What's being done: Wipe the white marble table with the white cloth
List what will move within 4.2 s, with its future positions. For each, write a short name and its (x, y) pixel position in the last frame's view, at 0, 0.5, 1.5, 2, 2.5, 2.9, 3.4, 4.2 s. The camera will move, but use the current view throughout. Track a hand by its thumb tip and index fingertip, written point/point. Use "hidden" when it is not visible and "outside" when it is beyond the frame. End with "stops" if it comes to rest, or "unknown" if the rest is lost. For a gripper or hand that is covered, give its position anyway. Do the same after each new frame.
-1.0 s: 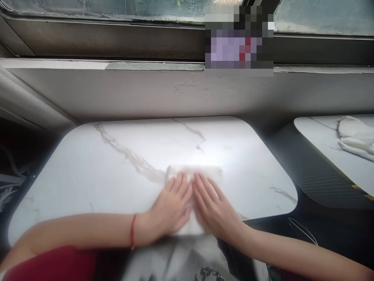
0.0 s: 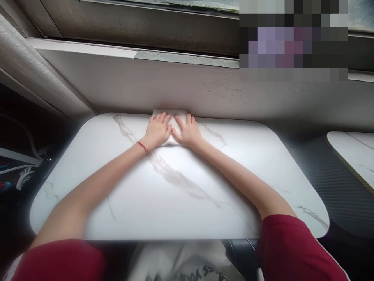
folded white cloth: (172, 128) (172, 128) (176, 158) (169, 190) (151, 150) (145, 133) (143, 124) (139, 146)
left hand: (170, 125)/(170, 118) (169, 125)/(167, 116) (173, 162)/(172, 145) (169, 189)/(166, 173) (147, 146)/(145, 141) (142, 128)/(142, 120) (141, 120)/(140, 113) (133, 143)/(133, 128)
right hand: (172, 129)/(176, 115) (171, 129)/(176, 115) (176, 161)/(181, 141) (171, 191)/(172, 165) (151, 152)/(155, 133) (146, 134)/(151, 119) (143, 124)/(149, 113) (140, 148)/(145, 131)

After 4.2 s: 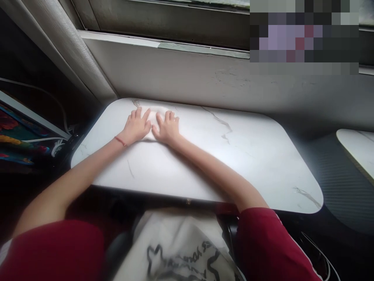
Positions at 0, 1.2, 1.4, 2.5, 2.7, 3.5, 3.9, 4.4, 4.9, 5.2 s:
folded white cloth: (153, 126) (128, 115) (132, 109) (125, 161) (117, 162) (142, 109) (143, 108) (142, 107) (153, 155) (163, 162)
left hand: (148, 121)/(148, 110) (122, 112)/(121, 102) (128, 104)/(127, 96) (113, 156)/(116, 139) (103, 159)/(105, 145) (137, 107)/(137, 98) (139, 104)/(138, 94) (137, 104)/(138, 97) (145, 156)/(144, 137) (155, 161)/(157, 142)
right hand: (153, 126)/(159, 113) (127, 117)/(131, 104) (131, 110)/(136, 100) (116, 163)/(121, 146) (102, 173)/(100, 154) (138, 112)/(136, 103) (138, 108)/(135, 101) (141, 109)/(137, 101) (149, 165)/(144, 146) (159, 174)/(154, 152)

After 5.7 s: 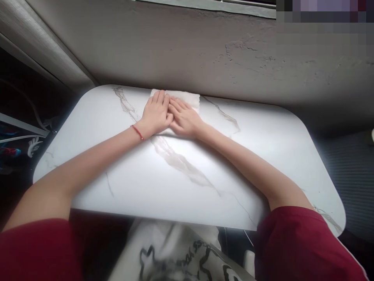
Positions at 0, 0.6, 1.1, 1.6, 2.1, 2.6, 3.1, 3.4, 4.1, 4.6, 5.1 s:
folded white cloth: (173, 112) (181, 102) (180, 105) (205, 189) (228, 157) (236, 112) (236, 110) (236, 110) (235, 115) (242, 130) (285, 200)
left hand: (169, 113)/(168, 97) (179, 101)/(176, 87) (176, 105)/(176, 94) (205, 193)/(204, 163) (228, 161)/(230, 137) (238, 113)/(235, 97) (241, 111)/(239, 96) (241, 110)/(238, 100) (237, 115)/(237, 102) (242, 132)/(246, 117) (287, 209)/(292, 185)
right hand: (167, 121)/(162, 105) (175, 105)/(171, 95) (176, 111)/(173, 99) (203, 205)/(193, 173) (226, 168)/(219, 143) (236, 118)/(226, 106) (240, 115)/(230, 102) (240, 116)/(230, 103) (237, 119)/(229, 106) (242, 135)/(237, 120) (291, 217)/(291, 191)

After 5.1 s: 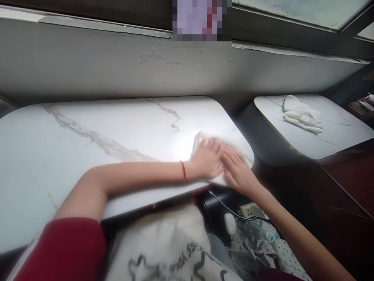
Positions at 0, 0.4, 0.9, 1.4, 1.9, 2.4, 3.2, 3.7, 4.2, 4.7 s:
folded white cloth: (219, 158) (221, 121) (205, 107) (206, 108) (219, 127) (223, 140) (177, 108) (177, 107) (177, 107) (178, 140)
left hand: (222, 164)/(220, 147) (222, 125)/(220, 113) (205, 106)/(203, 98) (207, 107)/(204, 99) (221, 129)/(220, 118) (226, 142)/(221, 129) (176, 107)/(173, 101) (176, 106)/(175, 100) (176, 106)/(174, 100) (177, 140)/(174, 127)
right hand: (225, 168)/(216, 150) (221, 128)/(215, 116) (205, 109)/(199, 102) (209, 113)/(200, 104) (223, 134)/(215, 121) (225, 147)/(217, 134) (179, 112)/(172, 104) (177, 109)/(171, 103) (176, 109)/(171, 103) (179, 146)/(170, 130)

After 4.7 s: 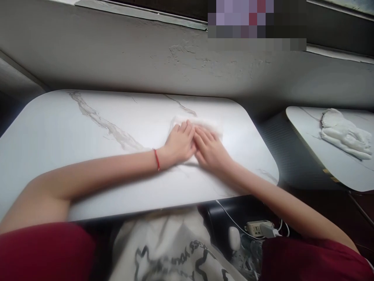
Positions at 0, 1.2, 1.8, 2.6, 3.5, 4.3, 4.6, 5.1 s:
folded white cloth: (195, 142) (157, 105) (156, 105) (158, 148) (95, 113) (78, 109) (61, 134) (40, 197)
left hand: (194, 143)/(192, 127) (155, 105)/(154, 97) (154, 104)/(153, 96) (151, 151)/(152, 134) (87, 112)/(85, 99) (67, 110)/(68, 96) (49, 140)/(47, 121) (31, 211)/(18, 178)
right hand: (196, 149)/(189, 131) (155, 109)/(150, 101) (157, 107)/(151, 101) (154, 154)/(151, 137) (90, 118)/(83, 105) (72, 112)/(68, 100) (54, 143)/(49, 125) (27, 216)/(21, 187)

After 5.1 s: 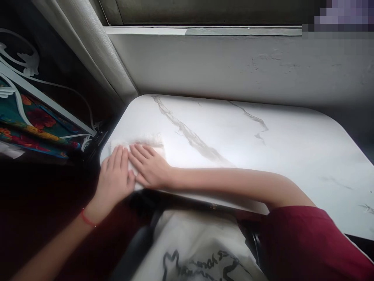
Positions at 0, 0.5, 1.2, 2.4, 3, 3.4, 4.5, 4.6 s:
folded white cloth: (136, 163) (163, 129) (187, 103) (233, 160) (235, 114) (236, 107) (279, 168) (284, 173)
left hand: (131, 171)/(128, 147) (158, 133)/(155, 118) (183, 101)/(183, 92) (227, 151)/(232, 135) (235, 112)/(234, 101) (238, 101)/(237, 89) (283, 167)/(279, 146) (288, 174)/(284, 152)
right hand: (130, 174)/(128, 153) (160, 134)/(155, 121) (185, 107)/(181, 97) (229, 160)/(223, 145) (234, 118)/(229, 113) (240, 106)/(231, 99) (280, 175)/(273, 155) (285, 181)/(277, 159)

